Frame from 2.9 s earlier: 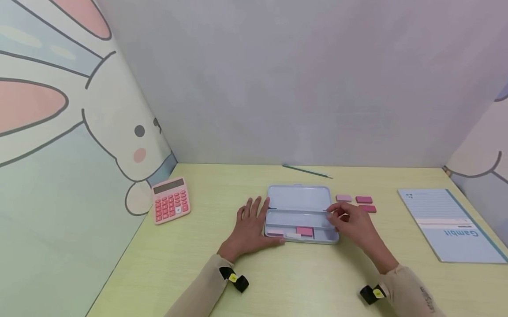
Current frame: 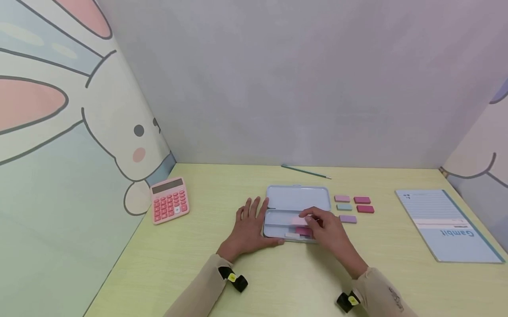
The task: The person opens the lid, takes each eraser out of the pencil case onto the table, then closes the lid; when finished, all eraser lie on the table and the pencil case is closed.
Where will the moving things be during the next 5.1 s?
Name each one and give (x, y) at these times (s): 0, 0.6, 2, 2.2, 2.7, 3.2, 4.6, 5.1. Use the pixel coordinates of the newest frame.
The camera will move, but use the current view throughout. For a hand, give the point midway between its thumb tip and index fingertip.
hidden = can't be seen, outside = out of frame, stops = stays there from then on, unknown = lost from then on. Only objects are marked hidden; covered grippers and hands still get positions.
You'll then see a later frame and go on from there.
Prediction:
light pink eraser: (299, 221) (326, 224) (367, 220) stops
right hand: (306, 221) (332, 223) (376, 218) (377, 218) (380, 219) (378, 216) (299, 238) (295, 238)

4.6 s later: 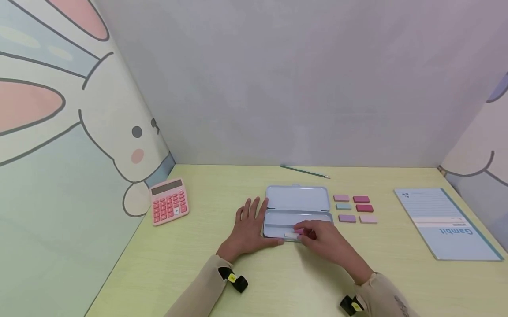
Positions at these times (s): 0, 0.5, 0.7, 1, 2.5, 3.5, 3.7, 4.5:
white eraser: (291, 235) (291, 235) (289, 236) (288, 236) (290, 235) (322, 221) (335, 223) (347, 230)
right hand: (298, 238) (295, 238) (294, 239) (294, 239) (295, 239) (327, 226) (339, 226) (351, 232)

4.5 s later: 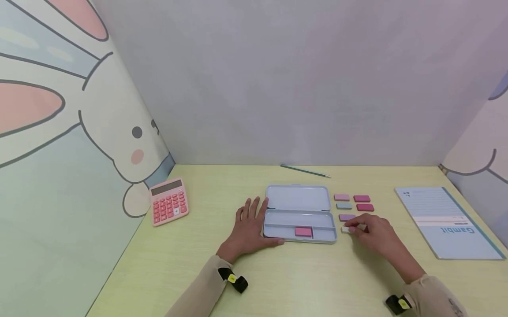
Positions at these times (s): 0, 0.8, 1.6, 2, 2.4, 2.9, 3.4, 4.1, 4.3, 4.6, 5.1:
bright pink eraser: (303, 232) (303, 232) (303, 232) (303, 232) (301, 231) (301, 231) (300, 230) (300, 233) (299, 233) (302, 232) (315, 226)
right hand: (352, 232) (354, 231) (322, 229) (310, 230) (305, 231) (305, 236) (305, 236) (306, 237) (306, 237) (305, 233) (318, 228)

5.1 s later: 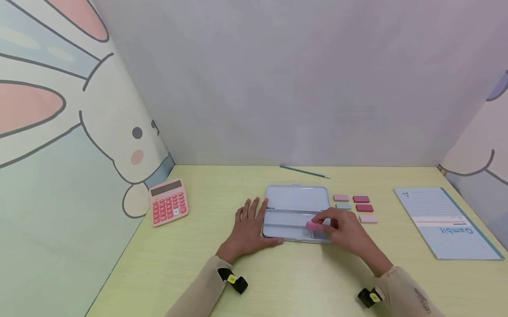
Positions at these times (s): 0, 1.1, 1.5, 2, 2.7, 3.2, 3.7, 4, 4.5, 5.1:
bright pink eraser: (314, 226) (371, 232) stops
right hand: (318, 229) (375, 232) (377, 232) (375, 228) (352, 207) (335, 191) (328, 192) (330, 189) (333, 185) (332, 213)

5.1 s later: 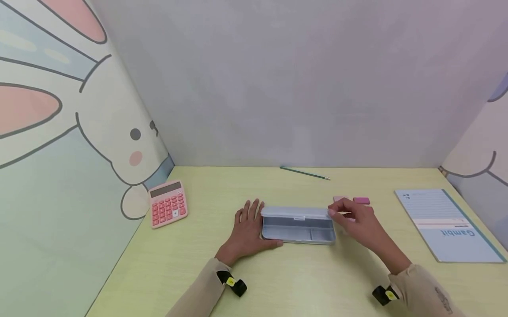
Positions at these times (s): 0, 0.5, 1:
right hand: (332, 215) (327, 234) unknown

